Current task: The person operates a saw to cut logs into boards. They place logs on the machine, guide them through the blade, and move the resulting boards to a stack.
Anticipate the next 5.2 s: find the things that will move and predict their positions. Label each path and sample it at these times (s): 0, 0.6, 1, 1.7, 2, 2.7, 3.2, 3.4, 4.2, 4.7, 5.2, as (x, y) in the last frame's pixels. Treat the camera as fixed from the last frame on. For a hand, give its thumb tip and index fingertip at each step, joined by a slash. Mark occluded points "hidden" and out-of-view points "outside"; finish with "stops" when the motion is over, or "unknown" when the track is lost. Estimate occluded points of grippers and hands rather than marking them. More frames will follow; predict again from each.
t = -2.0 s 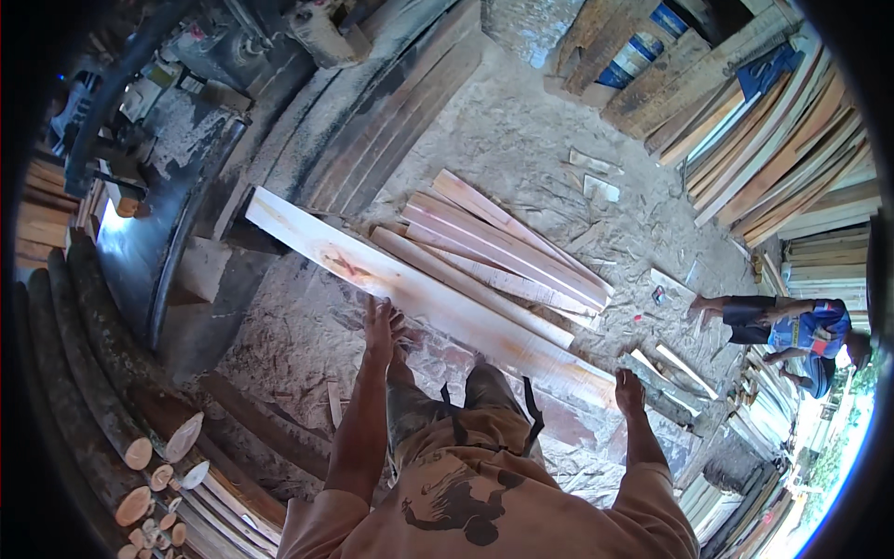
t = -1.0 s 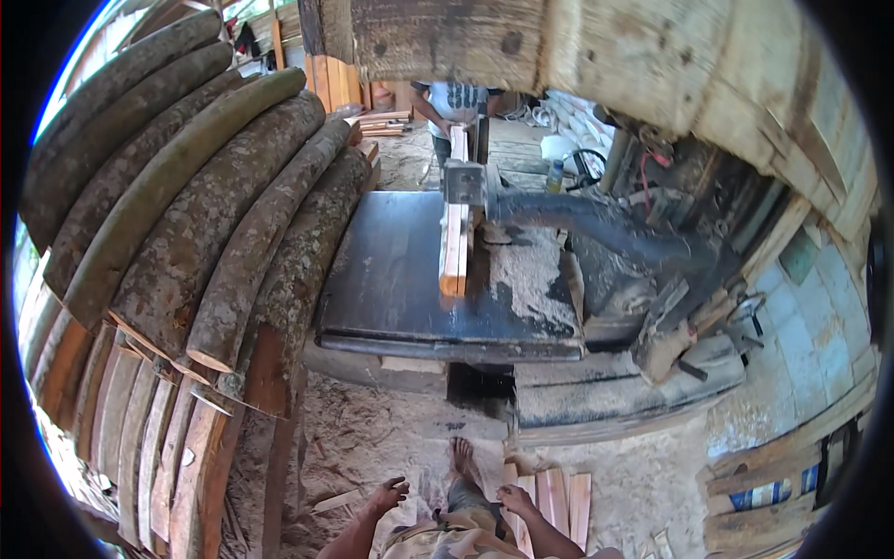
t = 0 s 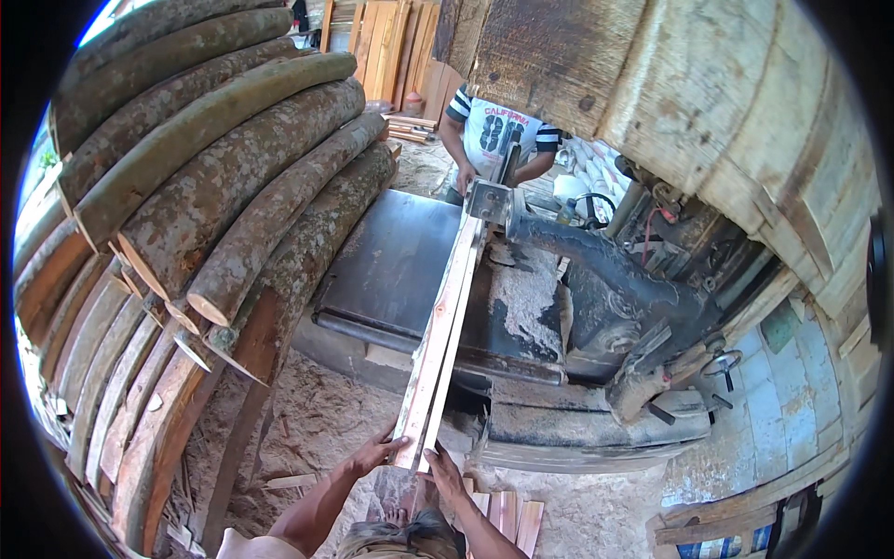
pale sawn board with orange grain: (451, 349) (437, 424) (423, 470) (443, 509) outside outside stops
pale pinkish sawn board: hidden hidden hidden hidden hidden hidden (463, 292) (455, 320) (440, 390) (420, 460) (452, 480)
bark-edged timber slab: (436, 335) (419, 394) (403, 458) (479, 268) (479, 268) (479, 268) (479, 268) (450, 298) (418, 409) (401, 514) (429, 418)
left hand: (407, 442)/(401, 419) (380, 545)/(371, 514) outside (453, 480)/(447, 458) outside/(442, 553) (337, 506)/(334, 499) (407, 392)/(403, 389) (426, 355)/(419, 351) (396, 506)/(389, 481) outside/(368, 552) (387, 511)/(382, 487)
right hand: (427, 451)/(433, 440) (406, 552)/(412, 531) outside outside outside (449, 553)/(447, 556) (468, 416)/(466, 417) (460, 363)/(460, 364) (405, 516)/(416, 492) outside outside

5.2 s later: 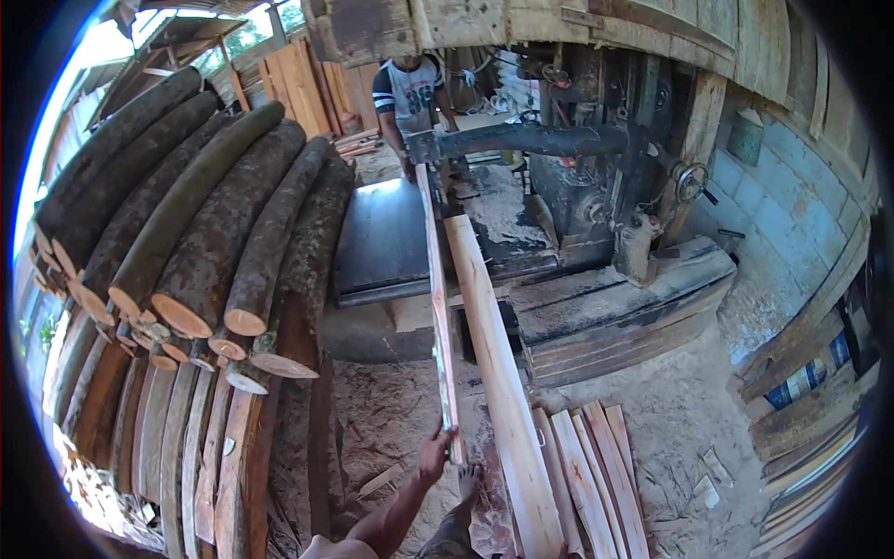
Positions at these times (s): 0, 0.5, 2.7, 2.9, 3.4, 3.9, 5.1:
pale pinkish sawn board: (500, 377) (594, 454) (665, 435) stops
whitish sawn board: hidden hidden (461, 279) (460, 298) (466, 354) (629, 469) (538, 467)
bark-edged timber slab: (439, 300) (474, 216) (426, 257) (427, 292) (453, 409) (551, 555) hidden
left hand: (454, 430)/(444, 414) (568, 421)/(553, 397) (465, 381)/(457, 373) (466, 415)/(459, 402) (469, 490)/(461, 470) outside/(533, 555) (449, 423)/(455, 415)
right hand: outside/(544, 537) outside (466, 408)/(472, 390) (467, 441)/(475, 419) (468, 513)/(477, 486) outside (629, 502)/(630, 494)

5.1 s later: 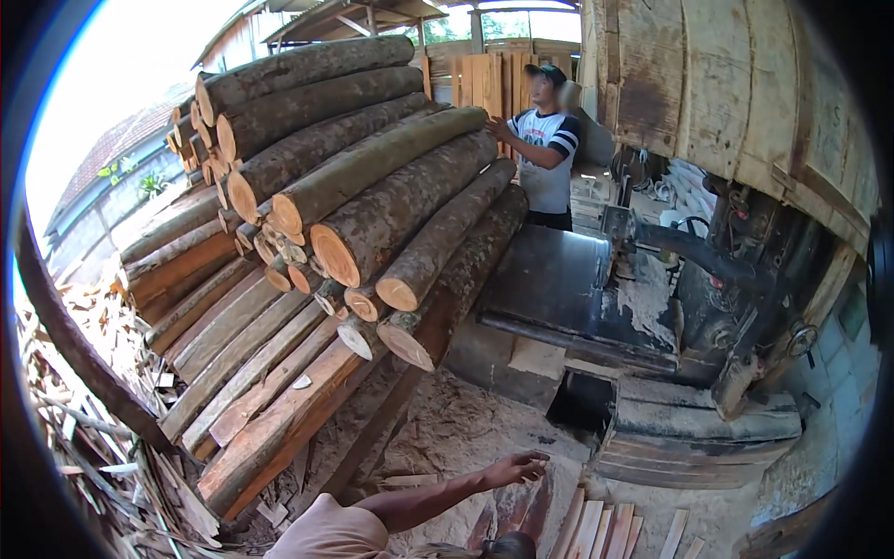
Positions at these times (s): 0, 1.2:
smooth greenish-brown log: (377, 157) (480, 212)
left hand: (542, 463)/(546, 459) (398, 332)/(389, 328)
right hand: outside (453, 310)/(430, 333)

